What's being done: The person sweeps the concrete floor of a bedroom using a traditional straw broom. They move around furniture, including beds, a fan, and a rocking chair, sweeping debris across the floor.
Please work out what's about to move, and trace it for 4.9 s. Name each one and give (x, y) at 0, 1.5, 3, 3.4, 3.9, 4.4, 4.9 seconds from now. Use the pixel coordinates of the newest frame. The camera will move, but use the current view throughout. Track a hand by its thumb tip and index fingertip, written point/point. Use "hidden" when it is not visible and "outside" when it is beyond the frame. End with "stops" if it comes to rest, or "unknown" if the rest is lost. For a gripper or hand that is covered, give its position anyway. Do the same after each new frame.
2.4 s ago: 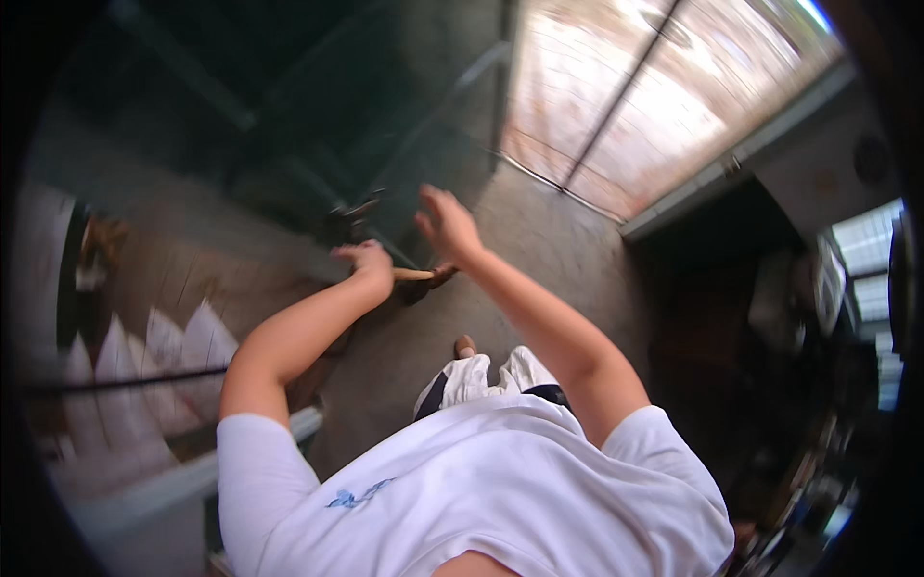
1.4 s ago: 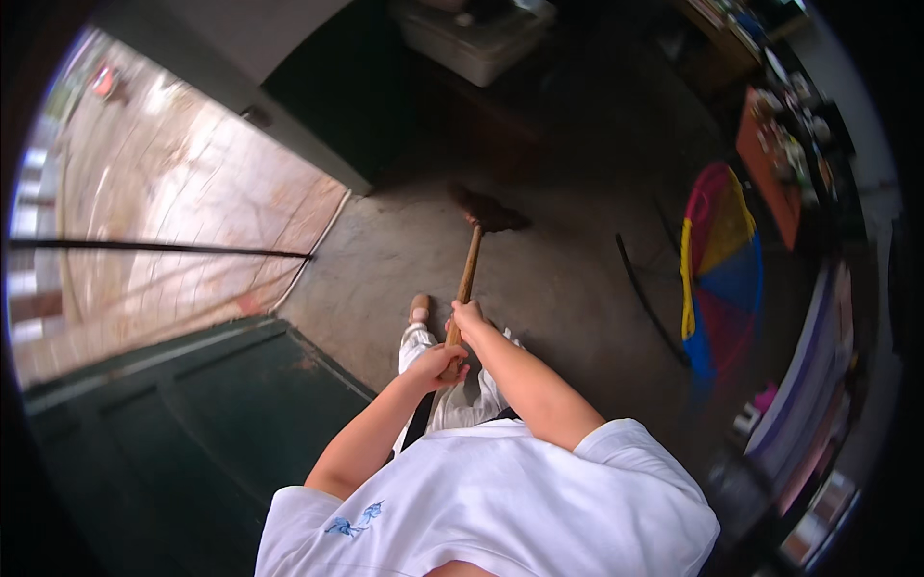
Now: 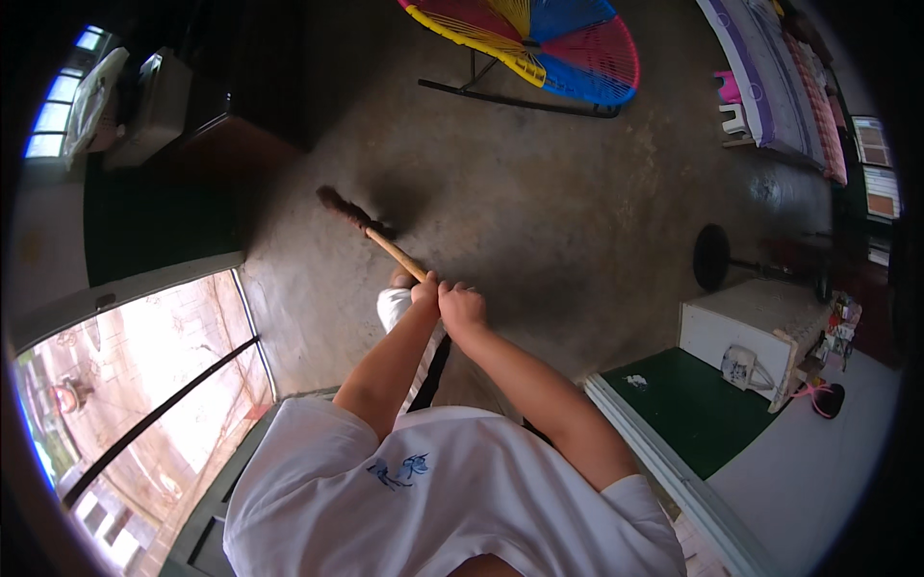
straw broom with wooden handle: (380, 239) (696, 189) (756, 133) (763, 139) (779, 171) (796, 174) (803, 174)
left hand: (434, 270)/(436, 281) (711, 245)/(703, 249) (765, 155)/(761, 157) (774, 159)/(768, 159) (788, 186)/(783, 187) (802, 187)/(800, 189) (809, 193)/(808, 196)
right hand: (447, 292)/(452, 285) (723, 253)/(722, 248) (778, 157)/(774, 156) (789, 164)/(785, 158) (804, 189)/(800, 185) (812, 191)/(809, 188) (821, 195)/(818, 192)

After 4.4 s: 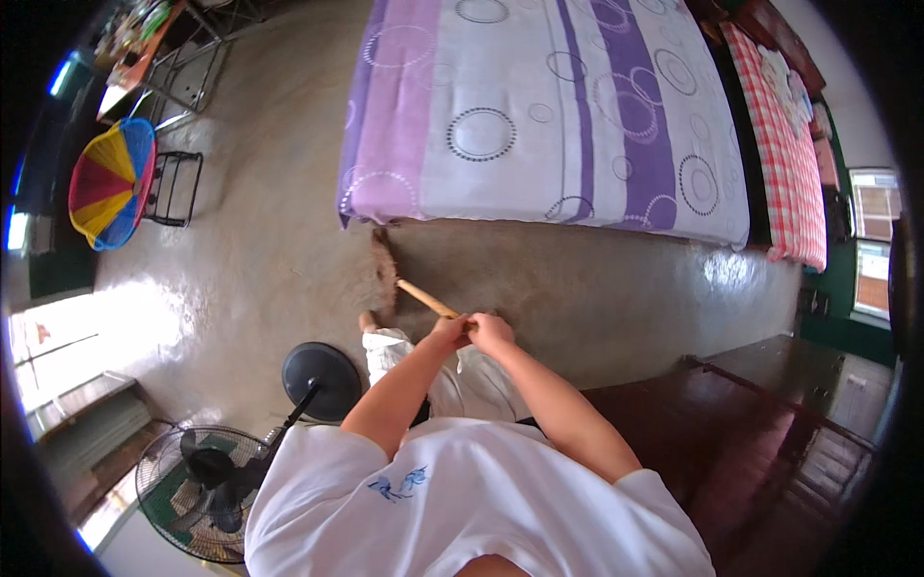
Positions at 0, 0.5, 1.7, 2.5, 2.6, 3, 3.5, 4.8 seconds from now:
straw broom with wooden handle: (409, 287) (485, 280) (671, 282) (727, 274) (725, 274) (760, 281) (784, 264) (803, 303)
left hand: (469, 313)/(469, 317) (545, 325)/(543, 332) (679, 315)/(673, 319) (738, 302)/(734, 309) (736, 299)/(727, 305) (765, 306)/(762, 309) (777, 299)/(773, 301) (799, 330)/(795, 329)
right hand: (473, 333)/(474, 322) (555, 342)/(553, 330) (711, 320)/(706, 317) (759, 307)/(755, 303) (755, 303)/(751, 299) (782, 310)/(779, 308) (795, 304)/(792, 302) (808, 329)/(806, 330)

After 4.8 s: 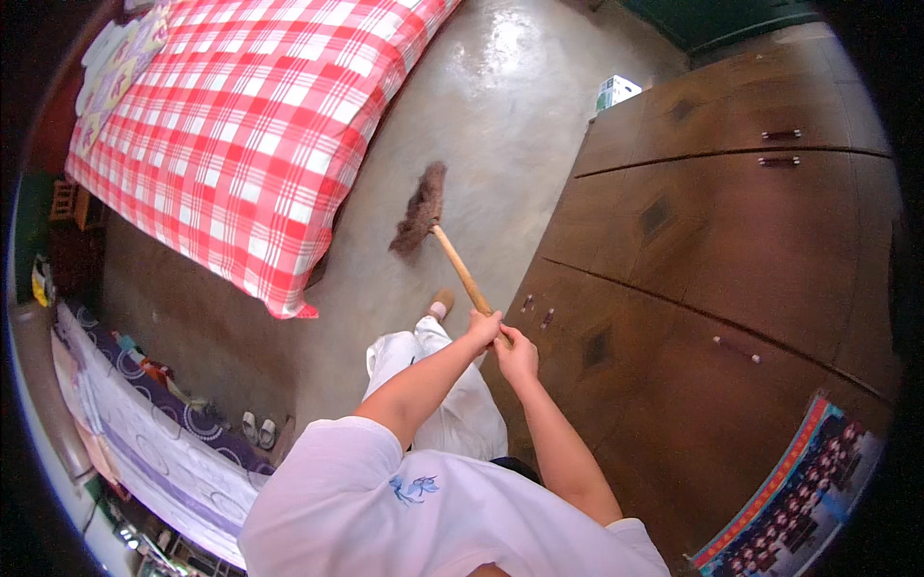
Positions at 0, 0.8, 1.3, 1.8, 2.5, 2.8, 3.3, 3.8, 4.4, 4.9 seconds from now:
straw broom with wooden handle: (443, 241) (506, 117) (502, 22) (576, 14) outside outside outside outside (659, 18) (668, 33)
left hand: (498, 314)/(490, 317) (537, 185)/(517, 191) (524, 77)/(504, 82) (602, 61)/(592, 70) outside/(548, 2) outside (571, 9)/(556, 9) (639, 4)/(628, 4) (627, 10)/(618, 6) (632, 17)/(626, 17)
right hand: (495, 339)/(501, 328) (525, 202)/(533, 194) (525, 68)/(527, 70) (607, 48)/(608, 52) outside outside outside outside outside outside/(639, 5)

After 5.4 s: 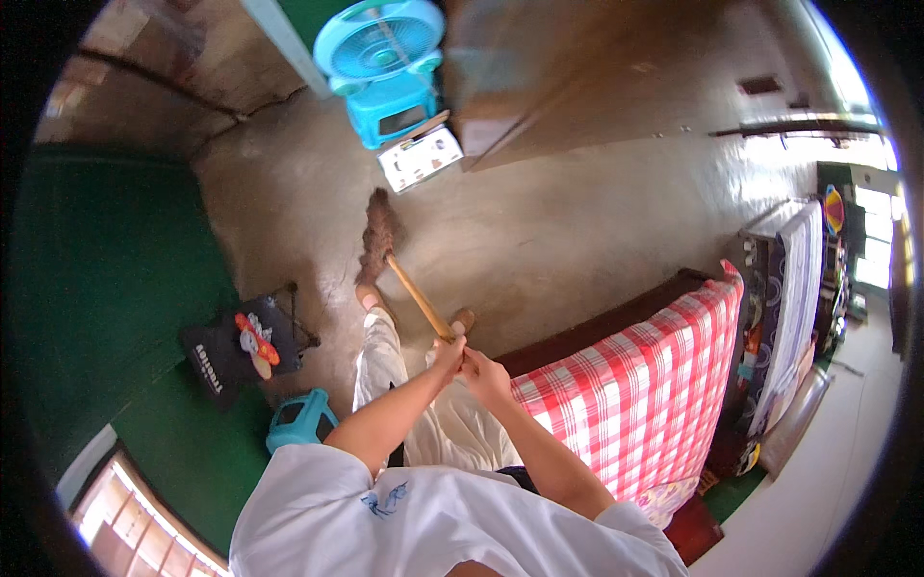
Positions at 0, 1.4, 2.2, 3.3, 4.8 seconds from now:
straw broom with wooden handle: (399, 270) (572, 316) (325, 432) (400, 511) (453, 559)
left hand: (463, 336)/(452, 339) (515, 341)/(505, 344) (296, 419)/(299, 409) (380, 518)/(381, 514) (434, 565)/(446, 559)
right hand: (466, 364)/(469, 351) (510, 348)/(517, 350) (328, 394)/(325, 380) (395, 483)/(391, 477) (444, 544)/(438, 540)

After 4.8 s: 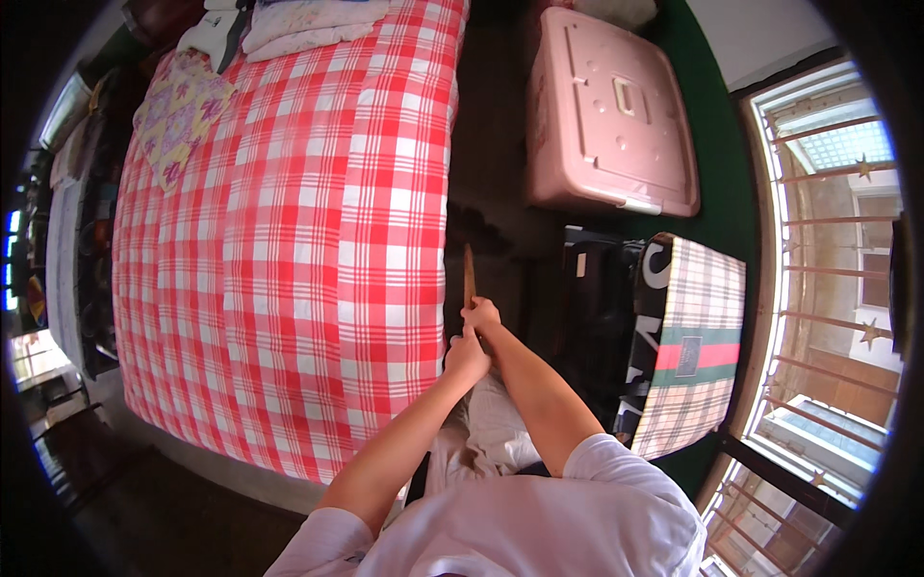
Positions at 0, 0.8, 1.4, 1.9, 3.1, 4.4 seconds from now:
straw broom with wooden handle: (469, 261) (490, 60) (475, 130) (458, 251) (483, 371) (480, 502)
left hand: (485, 352)/(464, 326) (500, 104)/(486, 96) (488, 214)/(473, 200) (480, 342)/(454, 329) (512, 447)/(489, 440) (486, 557)/(475, 540)
right hand: (462, 312)/(474, 299) (485, 102)/(492, 99) (469, 197)/(479, 192) (456, 314)/(468, 294) (485, 424)/(487, 415) (474, 536)/(480, 523)

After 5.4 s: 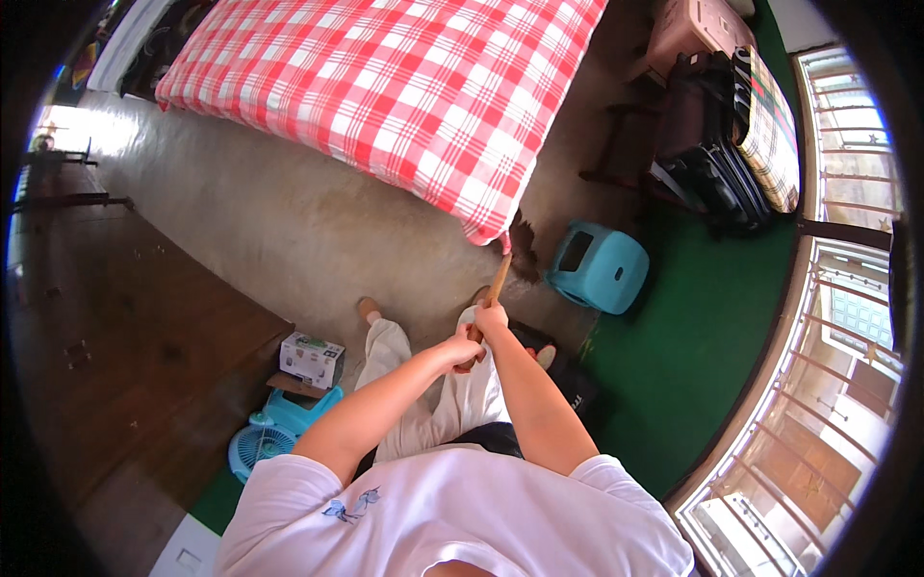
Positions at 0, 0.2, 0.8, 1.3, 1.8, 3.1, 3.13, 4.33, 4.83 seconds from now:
straw broom with wooden handle: (504, 268) (450, 282) (396, 257) (347, 272) (396, 291) (229, 170) (231, 168) (209, 172) (256, 188)
left hand: (482, 357)/(476, 330) (416, 366)/(417, 342) (359, 341)/(362, 320) (318, 376)/(314, 345) (341, 358)/(352, 334) (190, 245)/(198, 231) (190, 245)/(198, 230) (162, 225)/(171, 215) (198, 224)/(201, 215)
right hand: (480, 307)/(486, 304) (425, 321)/(436, 317) (376, 301)/(386, 298) (327, 322)/(342, 315) (364, 327)/(366, 332) (216, 235)/(218, 241) (217, 234)/(219, 241) (191, 218)/(192, 224) (227, 210)/(225, 215)

